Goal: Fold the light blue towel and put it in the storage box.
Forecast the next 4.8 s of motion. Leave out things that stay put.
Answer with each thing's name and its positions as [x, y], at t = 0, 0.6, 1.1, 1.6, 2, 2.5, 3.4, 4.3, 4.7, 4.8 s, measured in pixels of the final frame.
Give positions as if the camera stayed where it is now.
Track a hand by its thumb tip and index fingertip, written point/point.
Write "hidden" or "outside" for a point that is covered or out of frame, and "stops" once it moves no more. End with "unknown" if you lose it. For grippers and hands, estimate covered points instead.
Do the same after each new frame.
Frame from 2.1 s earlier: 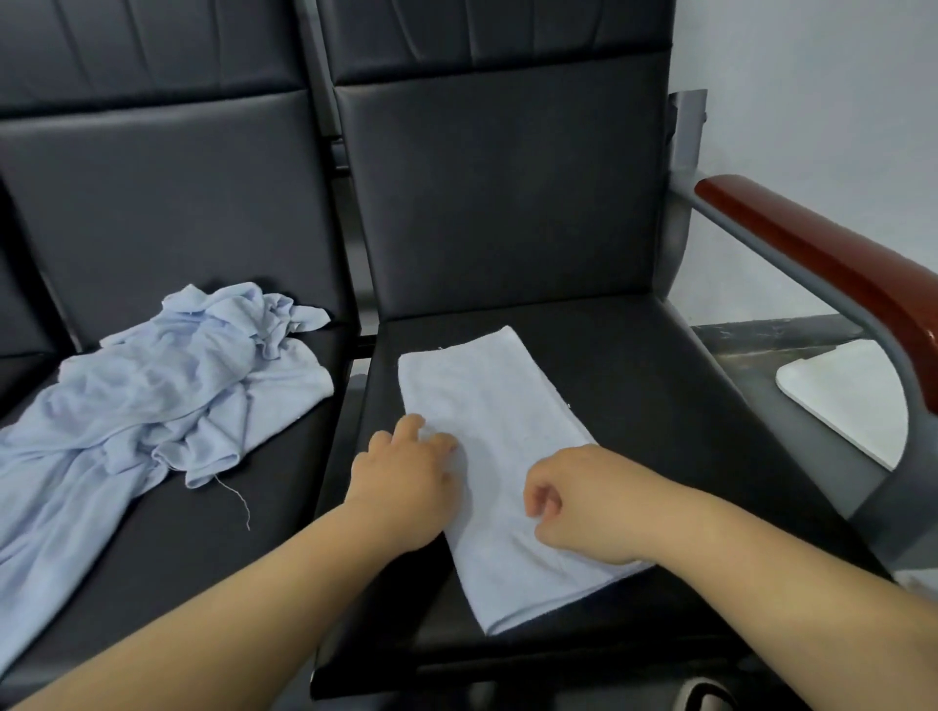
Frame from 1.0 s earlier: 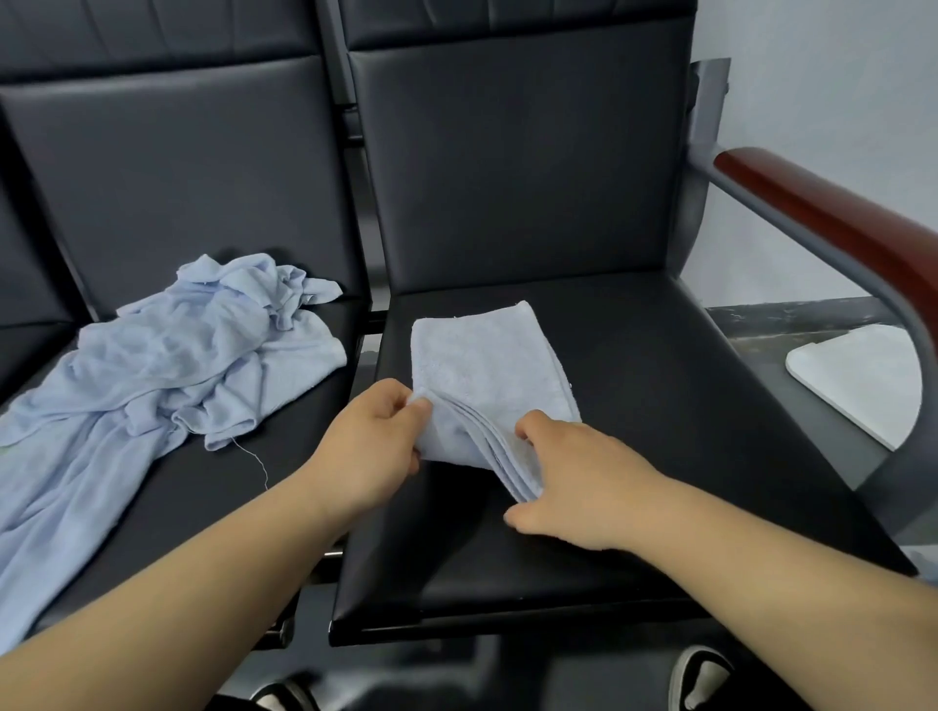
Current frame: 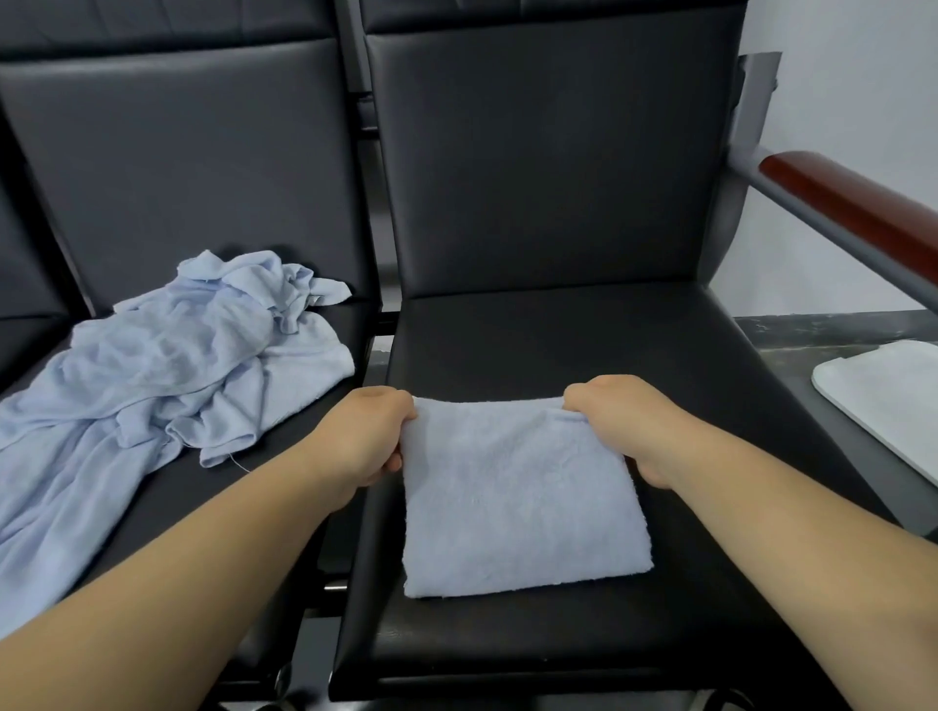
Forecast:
light blue towel: [520, 495] [517, 493] [580, 397] outside outside outside hidden hidden hidden hidden
light blue towel: [256, 396] [256, 396] [256, 396] [256, 396] [256, 396] [256, 396] [256, 396] [128, 454] [149, 451] [150, 440]
left hand: [403, 412]/[399, 425] [449, 447]/[408, 463] [510, 339]/[499, 351] outside outside outside [465, 353]/[457, 304] [75, 502]/[49, 501] [89, 406]/[89, 413] [90, 396]/[92, 402]
right hand: [575, 411]/[603, 402] [551, 424]/[590, 441] [645, 303]/[646, 306] outside outside outside [545, 346]/[547, 310] [128, 478]/[129, 459] [137, 454]/[142, 457] [145, 433]/[158, 439]

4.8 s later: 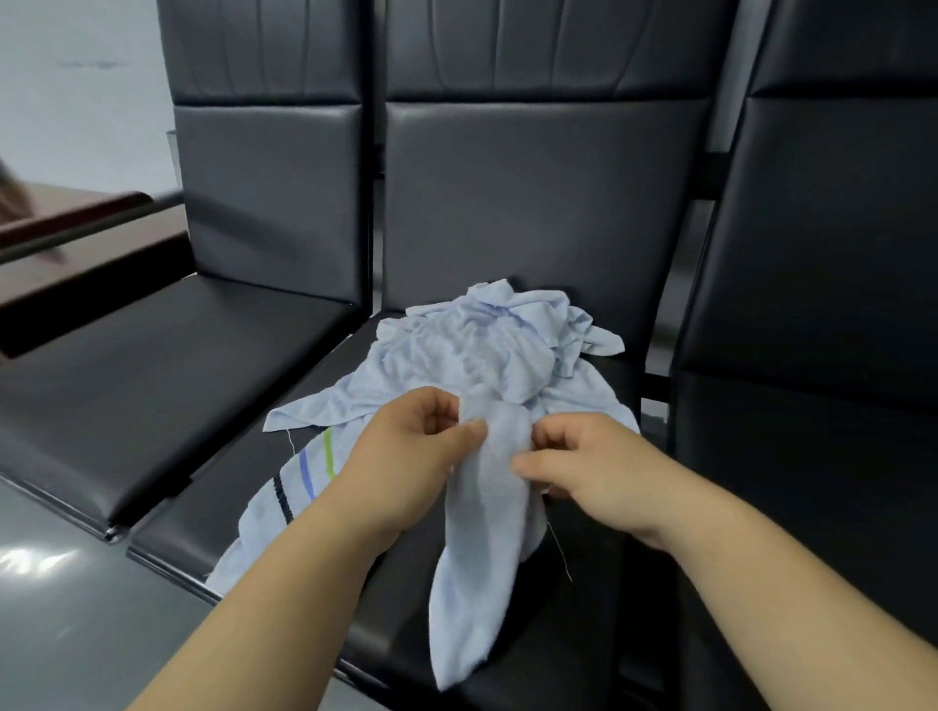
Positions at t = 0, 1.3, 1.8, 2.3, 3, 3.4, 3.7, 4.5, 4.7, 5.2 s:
light blue towel: [491, 469] [749, 481] [767, 500] outside outside outside outside outside outside outside
left hand: [490, 424]/[479, 425] [635, 517]/[633, 502] [644, 430]/[662, 442] [917, 558]/[865, 494] [853, 557]/[886, 550] [922, 545]/outside [923, 649]/[896, 635] outside/[916, 596] [877, 520]/[888, 529] [917, 504]/[923, 523]
right hand: [509, 468]/[523, 480] [695, 374]/[650, 377] [765, 414]/[741, 407] outside outside outside outside outside outside outside

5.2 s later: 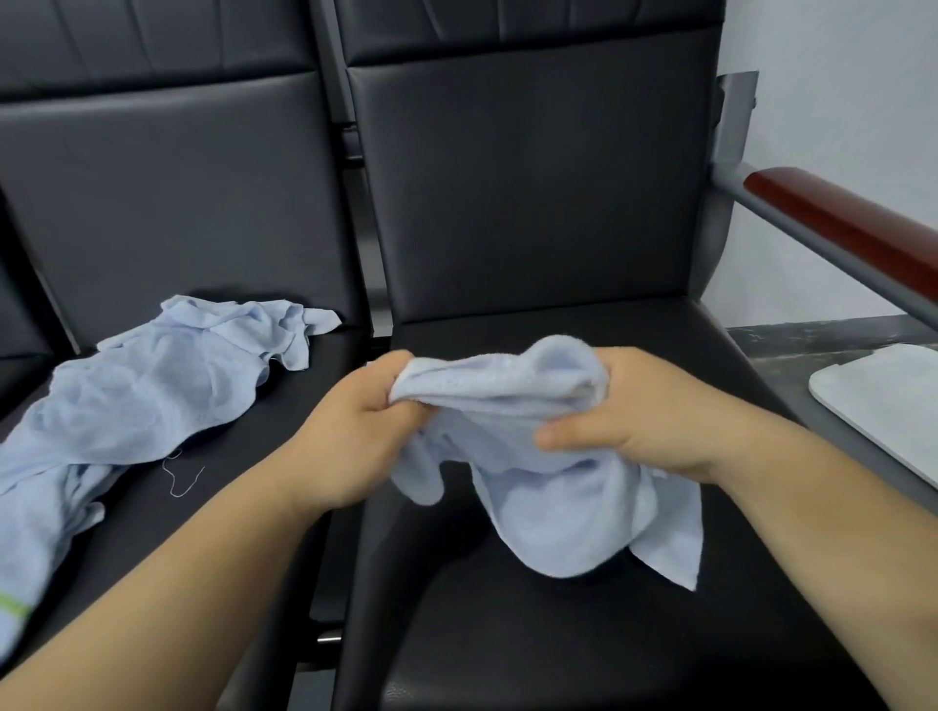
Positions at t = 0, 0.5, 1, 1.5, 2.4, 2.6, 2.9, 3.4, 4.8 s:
light blue towel: [535, 447] [529, 429] [515, 425] [514, 416] [484, 421] [498, 420] [486, 435] [496, 463] [515, 310]
left hand: [434, 389]/[438, 402] [443, 419]/[433, 423] [431, 451]/[420, 445] [443, 468]/[434, 444] [390, 378]/[381, 384] [433, 433]/[422, 404] [382, 382]/[383, 390] [375, 399]/[382, 414] [375, 326]/[368, 319]
right hand: [534, 442]/[524, 409] [544, 395]/[524, 374] [558, 390]/[562, 406] [551, 371]/[548, 388] [576, 460]/[600, 448] [586, 372]/[587, 392] [579, 456]/[584, 434] [565, 441]/[553, 403] [624, 321]/[624, 336]

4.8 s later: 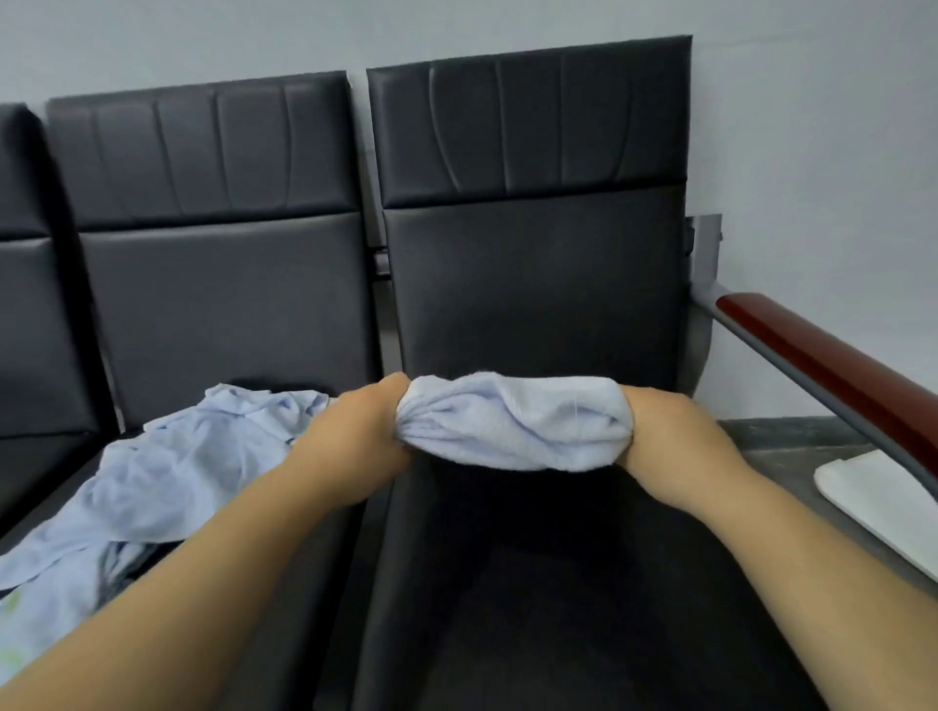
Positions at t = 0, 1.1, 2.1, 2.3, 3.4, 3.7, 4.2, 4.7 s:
light blue towel: [513, 422] [522, 655] [527, 665] [527, 686] [531, 682] [527, 682] [519, 681] [509, 639]
left hand: [394, 432]/[389, 428] [428, 669]/[423, 677] [412, 535]/[407, 553] [397, 566]/[387, 582] [391, 571]/[381, 567] [388, 577]/[375, 570] [365, 570]/[343, 562] [314, 496]/[305, 518]
right hand: [608, 434]/[608, 448] [573, 636]/[604, 650] [585, 523]/[595, 524] [596, 573]/[617, 561] [610, 518]/[605, 515] [607, 531]/[616, 529] [627, 501]/[620, 507] [622, 439]/[628, 432]

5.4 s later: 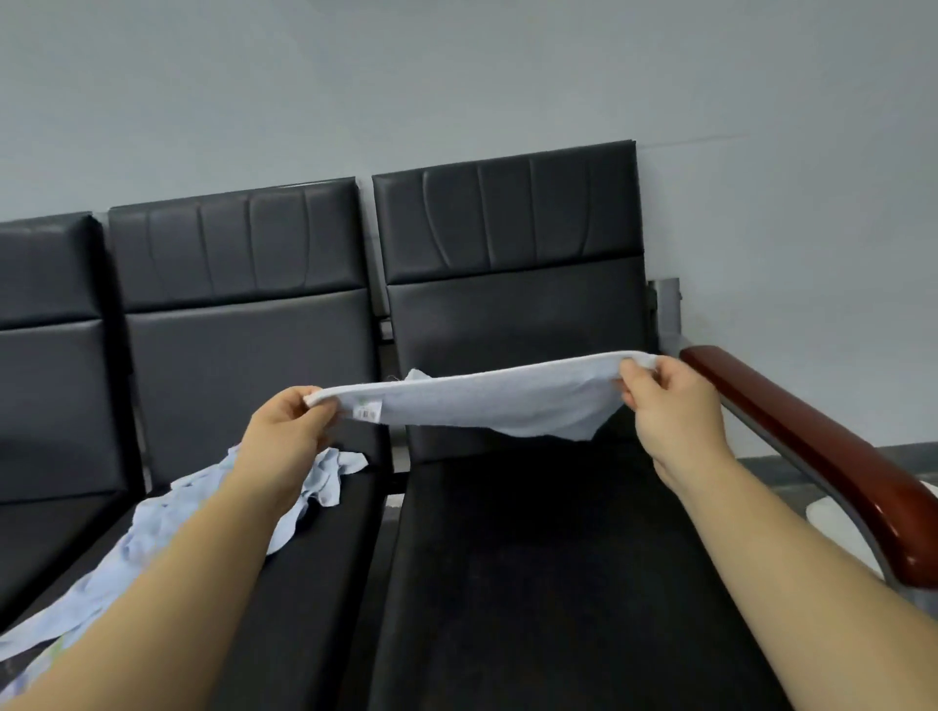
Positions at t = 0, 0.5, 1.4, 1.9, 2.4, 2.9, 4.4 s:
light blue towel: [498, 402] [502, 627] [506, 581] [514, 577] [517, 581] [519, 590] [503, 584]
left hand: [330, 408]/[336, 411] [344, 593]/[343, 594] [412, 539]/[387, 521] [494, 593]/[484, 565] [497, 603]/[488, 568] [491, 671]/[518, 613] [437, 519]/[434, 521]
right hand: [628, 358]/[620, 372] [608, 556]/[614, 571] [598, 523]/[609, 529] [616, 531]/[604, 485] [600, 578]/[602, 589] [555, 666]/[549, 644] [559, 528]/[563, 526]

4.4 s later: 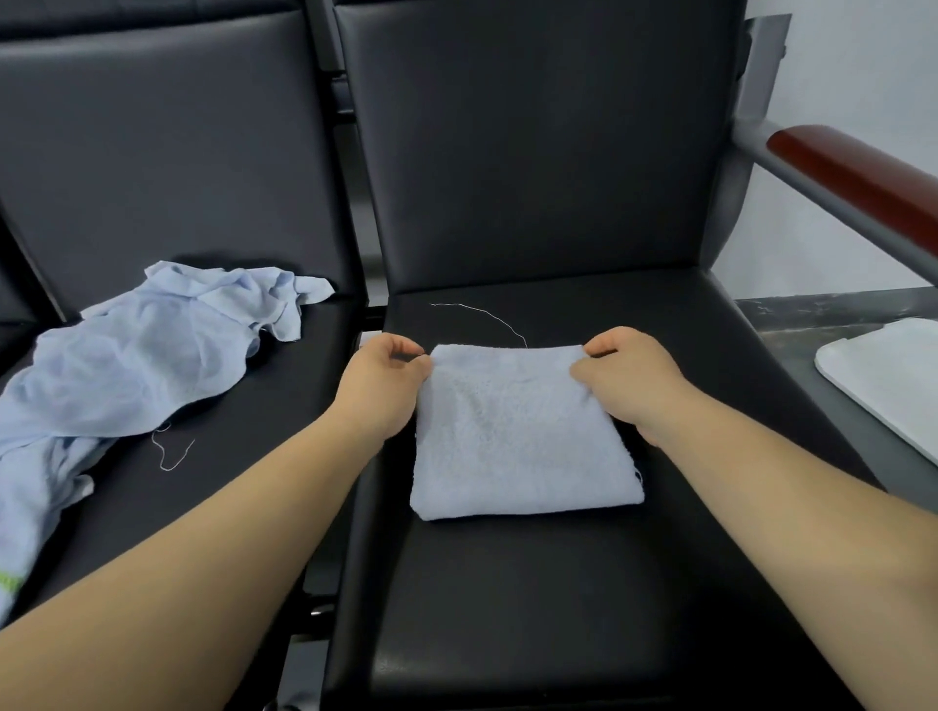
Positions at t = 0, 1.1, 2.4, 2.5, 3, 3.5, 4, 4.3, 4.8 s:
light blue towel: [516, 432] outside hidden hidden hidden hidden hidden hidden hidden
light blue towel: [145, 354] [145, 354] [145, 354] [145, 354] [145, 354] [145, 354] [110, 366] [165, 363] [256, 467]
left hand: [424, 353]/[421, 356] outside outside outside [510, 430]/[514, 374] [111, 471]/[102, 428] [114, 463]/[65, 404] [151, 421]/[146, 374] [165, 398]/[201, 375]
right hand: [583, 365]/[586, 362] outside outside outside [586, 386]/[583, 367] [183, 403]/[187, 377] [175, 391]/[180, 405] [151, 325]/[130, 343] [243, 490]/[230, 427]

